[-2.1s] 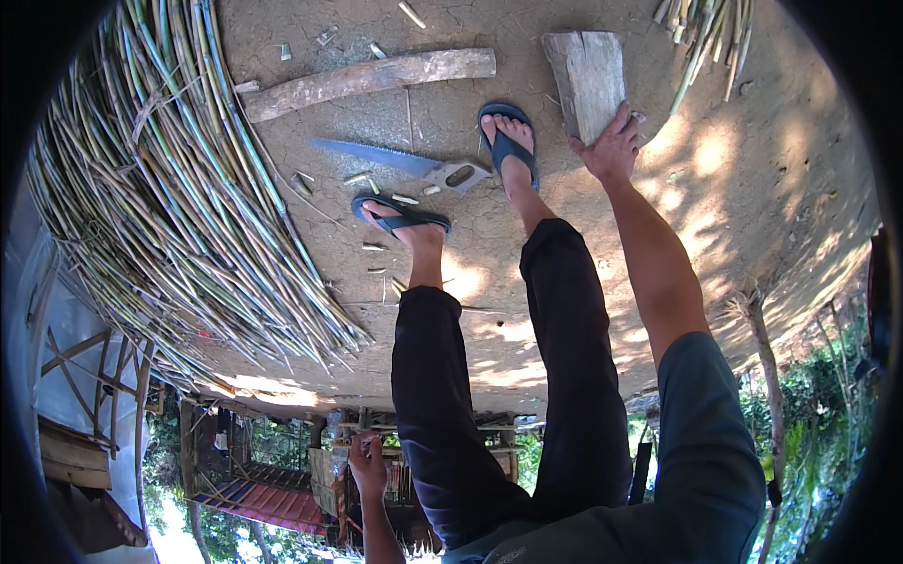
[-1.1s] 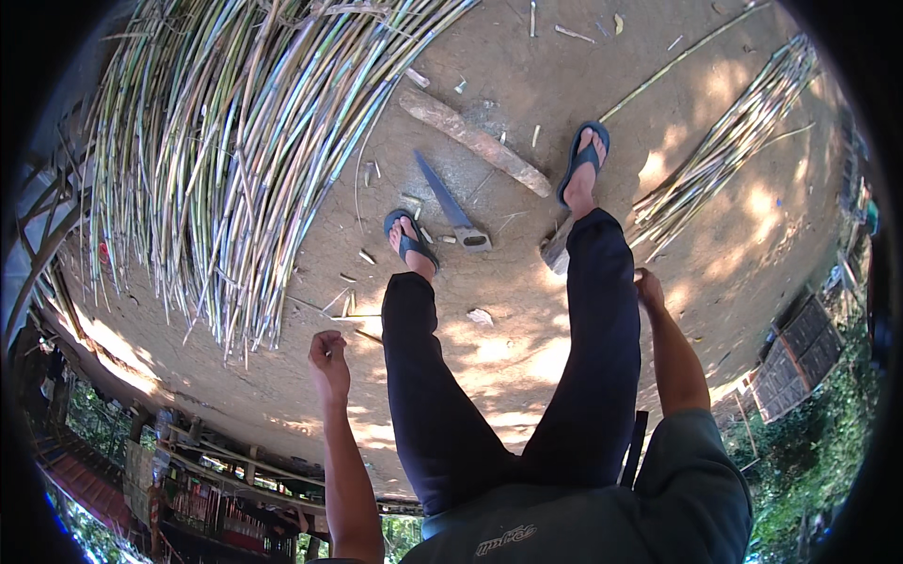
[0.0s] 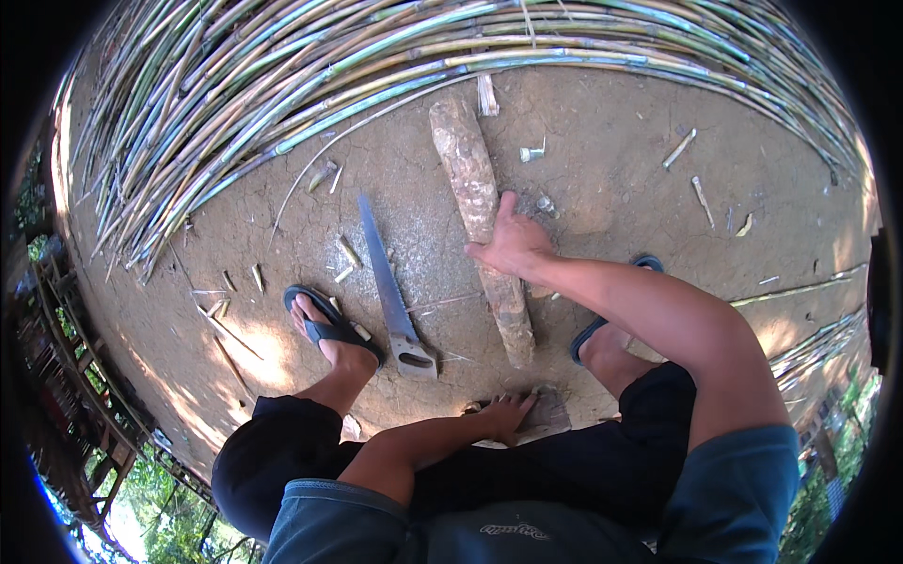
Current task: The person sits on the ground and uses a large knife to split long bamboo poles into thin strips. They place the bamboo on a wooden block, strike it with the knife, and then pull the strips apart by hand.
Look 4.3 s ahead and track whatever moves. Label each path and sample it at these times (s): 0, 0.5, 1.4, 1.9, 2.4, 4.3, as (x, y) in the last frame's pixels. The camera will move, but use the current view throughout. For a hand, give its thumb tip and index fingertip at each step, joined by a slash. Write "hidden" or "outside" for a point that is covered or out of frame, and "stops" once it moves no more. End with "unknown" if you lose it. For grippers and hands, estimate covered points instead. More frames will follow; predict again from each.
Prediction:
small wooden block stool: (533, 415) (519, 394) (486, 414) stops
left hand: (517, 444)/(534, 396) (503, 420)/(527, 363) (493, 295)/(508, 290) unknown
right hand: (473, 248)/(510, 208) (477, 241)/(510, 186) (492, 228)/(513, 192) unknown

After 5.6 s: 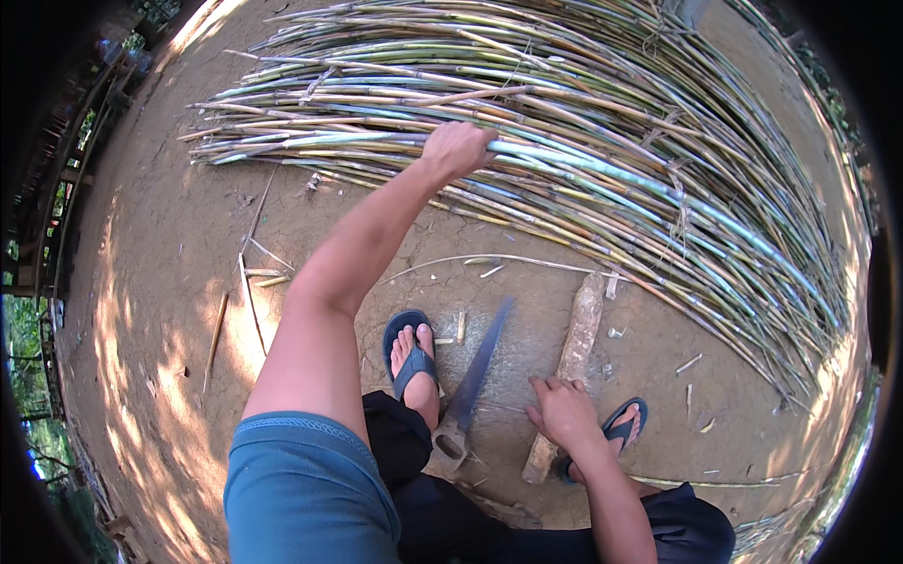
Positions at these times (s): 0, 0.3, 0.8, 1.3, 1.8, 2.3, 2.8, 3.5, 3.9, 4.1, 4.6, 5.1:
hand saw with wooden handle: (470, 388) (470, 388) (470, 388) (470, 388) (463, 380) (510, 372) (660, 518) (634, 446) (581, 448) (559, 426) (565, 407) (558, 409)
thin green and purple bamboo pole: (600, 172) (659, 179) (677, 370) (664, 374) (658, 372) (714, 373) (701, 379) (648, 381) (657, 381) (652, 369) (658, 368) (666, 374)
left hand: (497, 157)/(493, 145) (643, 186)/(635, 172) (535, 335)/(529, 311) (456, 306)/(437, 291) (514, 328)/(508, 312) (574, 295)/(566, 273) (615, 348)/(623, 341) (512, 347)/(500, 336) (525, 347)/(513, 337) (513, 331)/(503, 324) (512, 333)/(495, 319) (532, 347)/(522, 338)
right hand: (533, 410)/(540, 383) (680, 335)/(674, 305) (735, 389)/(730, 378) (599, 390)/(615, 390) (438, 453)/(440, 446) (510, 439)/(515, 425) outside (600, 511)/(606, 507) (561, 504)/(566, 502) (548, 484)/(555, 481) (546, 474)/(546, 470) (543, 468)/(542, 471)

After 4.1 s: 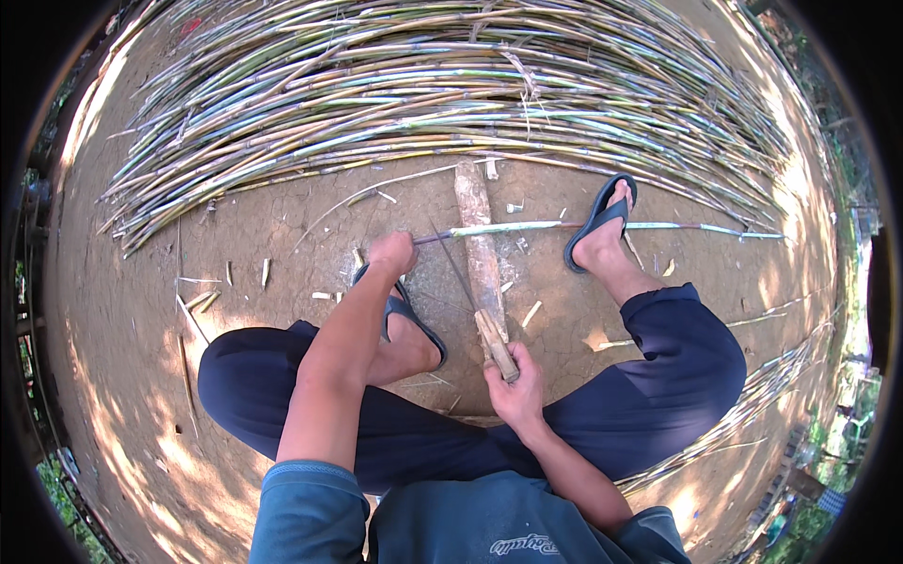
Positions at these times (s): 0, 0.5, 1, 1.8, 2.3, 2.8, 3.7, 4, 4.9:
small wooden block stool: (477, 420) (477, 420) (477, 420) (477, 420) (477, 420) (477, 420) (477, 420) (472, 437) (494, 439)
hand saw with wooden handle: (473, 300) (477, 284) (474, 290) (461, 284) (474, 284) (472, 282) (470, 270) (463, 274) hidden
thin green and purple bamboo pole: (564, 224) (570, 222) (584, 225) (584, 222) (591, 223) stops
left hand: (417, 249)/(406, 248) (417, 251)/(399, 248) (441, 256)/(431, 253) (434, 252)/(430, 250) (445, 251)/(440, 250) (442, 251)/(439, 250) (466, 410)/(460, 399) (489, 456)/(495, 431) (480, 464)/(481, 449)
right hand: (492, 362)/(500, 358) (490, 356)/(491, 355) (486, 353)/(490, 358) (472, 352)/(478, 359) (484, 350)/(489, 358) (483, 348)/(489, 360) (487, 333)/(493, 343) (479, 340)/(487, 357) (481, 128)/(484, 157)

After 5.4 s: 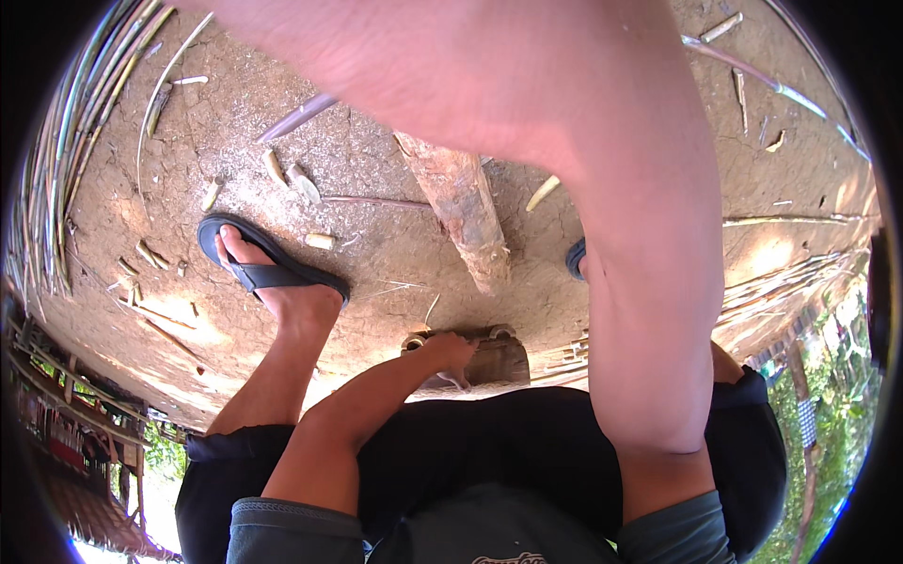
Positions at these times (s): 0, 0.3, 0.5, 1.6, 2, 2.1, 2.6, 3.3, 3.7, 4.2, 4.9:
small wooden block stool: (477, 361) (470, 364) (454, 371) (454, 371) (454, 371) (454, 371) (456, 358) (443, 366) (452, 355) stops
hand saw with wooden handle: hidden hidden hidden (373, 266) (462, 163) (434, 197) (481, 325) (379, 228) (367, 260) (416, 259) (436, 275)
thin green and purple bamboo pole: (691, 44) (691, 44) (691, 44) (691, 44) (691, 44) (691, 44) (691, 44) (691, 44) (691, 44) (671, 95) (666, 81)
left hand: (463, 393)/(474, 340) (484, 369)/(482, 343) (503, 310)/(505, 304) (325, 162)/(300, 150) (497, 224)/(440, 189) (494, 218)/(434, 185) (461, 364)/(462, 329) (450, 357)/(457, 319) (323, 173)/(298, 148) (369, 169)/(358, 151) (359, 144)/(353, 138)
right hand: outside/(442, 9) outside/(444, 21) outside/(439, 40) (411, 338)/(419, 348) (452, 341)/(454, 363) (449, 347)/(454, 365) (462, 403)/(462, 415) (437, 366)/(454, 379) (439, 349)/(457, 343) (449, 325)/(465, 315) (473, 350)/(489, 362)

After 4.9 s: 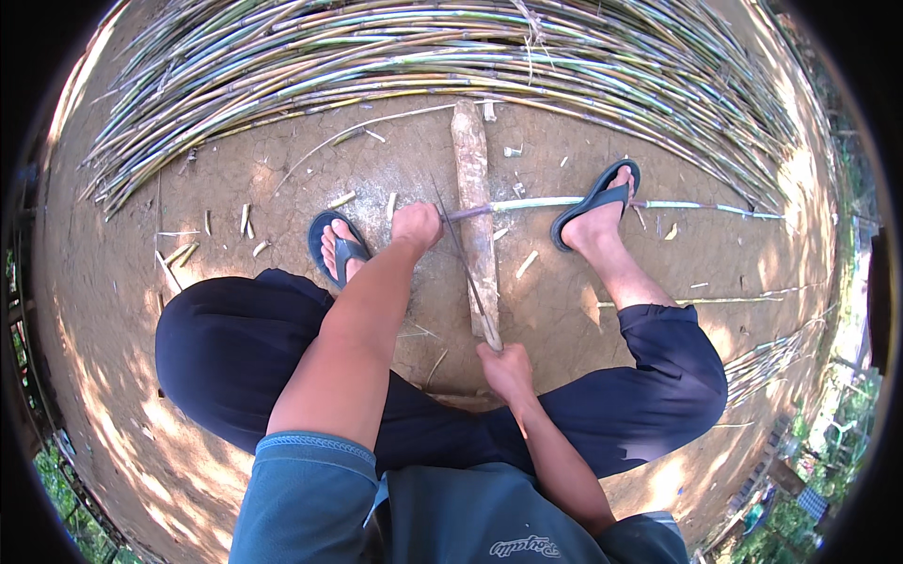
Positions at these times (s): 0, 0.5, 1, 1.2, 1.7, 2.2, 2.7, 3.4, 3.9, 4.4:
hand saw with wooden handle: (468, 278) (470, 271) (464, 257) (472, 272) (470, 269) (476, 277) (464, 257) (468, 253) (463, 239) (459, 233)
right hand: (483, 345)/(492, 369) (488, 347)/(497, 370) (482, 330)/(492, 355) (490, 348)/(498, 371) (488, 344)/(498, 366) (493, 349)/(501, 370) (484, 331)/(493, 352) (489, 325)/(498, 347) (480, 308)/(491, 333) (475, 301)/(484, 326)

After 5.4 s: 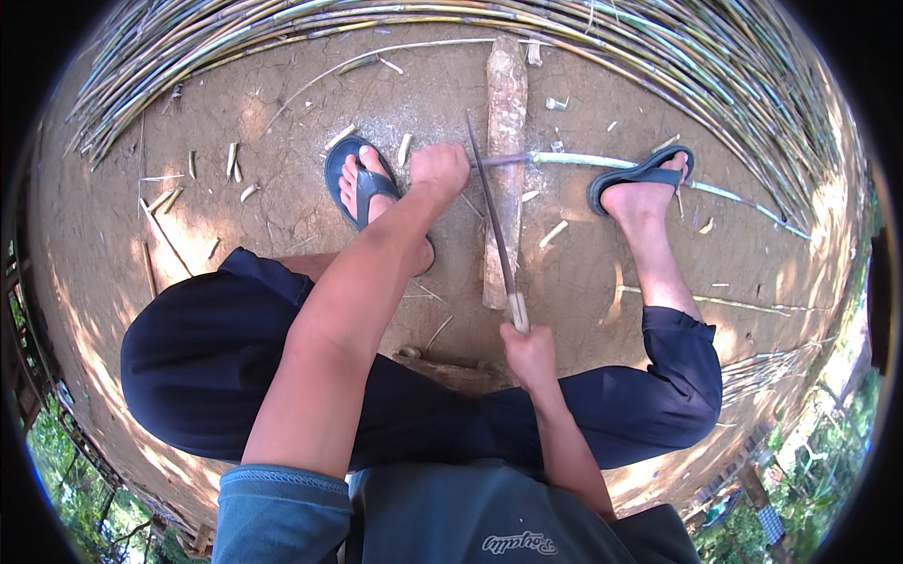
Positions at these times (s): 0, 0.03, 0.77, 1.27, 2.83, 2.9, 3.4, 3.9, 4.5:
hand saw with wooden handle: (497, 233) (493, 222) (497, 207) (496, 220) (507, 220) (507, 215) (519, 193) (501, 212) (498, 211)
right hand: (504, 320)/(510, 345) (503, 312)/(509, 337) (516, 296)/(513, 321) (519, 293)/(512, 321) (535, 290)/(531, 326) (536, 289)/(534, 326) (542, 271)/(542, 304) (523, 284)/(528, 318) (516, 284)/(520, 313)

